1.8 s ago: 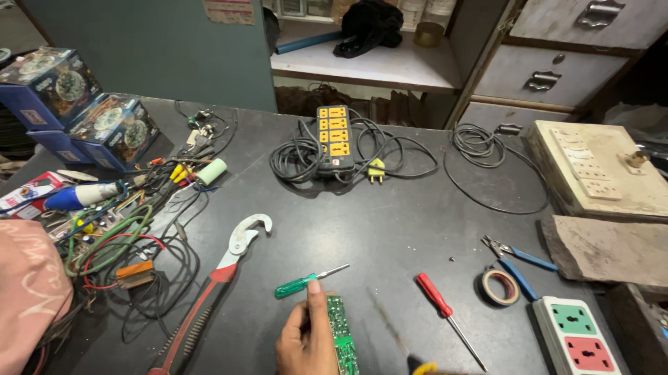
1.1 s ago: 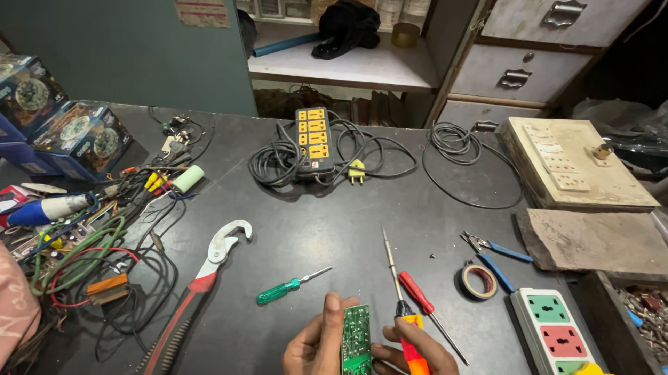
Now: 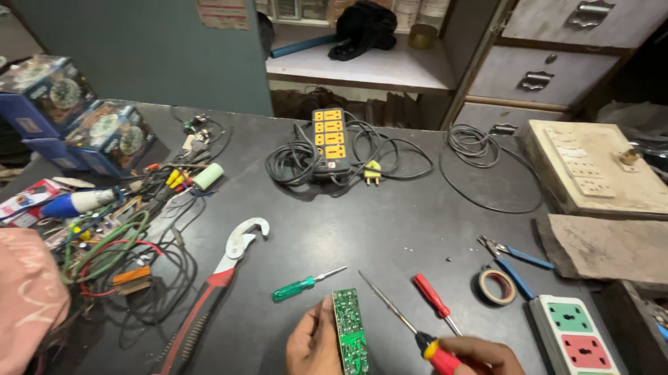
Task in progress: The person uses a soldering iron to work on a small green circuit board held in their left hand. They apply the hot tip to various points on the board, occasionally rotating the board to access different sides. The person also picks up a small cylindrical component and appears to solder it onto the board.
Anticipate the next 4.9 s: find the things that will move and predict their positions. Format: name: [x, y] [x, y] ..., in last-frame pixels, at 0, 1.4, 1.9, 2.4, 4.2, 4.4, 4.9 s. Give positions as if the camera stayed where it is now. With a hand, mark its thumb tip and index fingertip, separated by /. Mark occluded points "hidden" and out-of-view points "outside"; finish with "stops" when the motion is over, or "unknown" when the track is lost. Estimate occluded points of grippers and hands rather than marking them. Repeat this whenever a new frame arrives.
small green circuit board: [351, 333] [338, 337] [334, 338] [334, 338] [331, 338] [335, 340] [354, 339]
red and yellow soldering iron: [426, 343] hidden hidden [394, 372] hidden [418, 357] [432, 305]
left hand: [329, 302]/[341, 304] [315, 304]/[327, 310] [313, 300]/[320, 296] [316, 303]/[320, 296] [309, 308]/[321, 298] [310, 311]/[324, 298] [334, 301]/[313, 293]

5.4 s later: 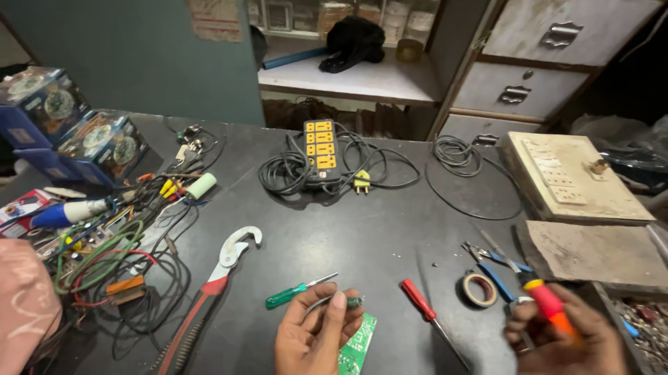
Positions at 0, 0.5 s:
red and yellow soldering iron: [529, 280] [505, 276]
left hand: [338, 295]/[335, 292] [351, 296]/[353, 286]
right hand: [570, 305]/[547, 290] [532, 298]/[515, 284]

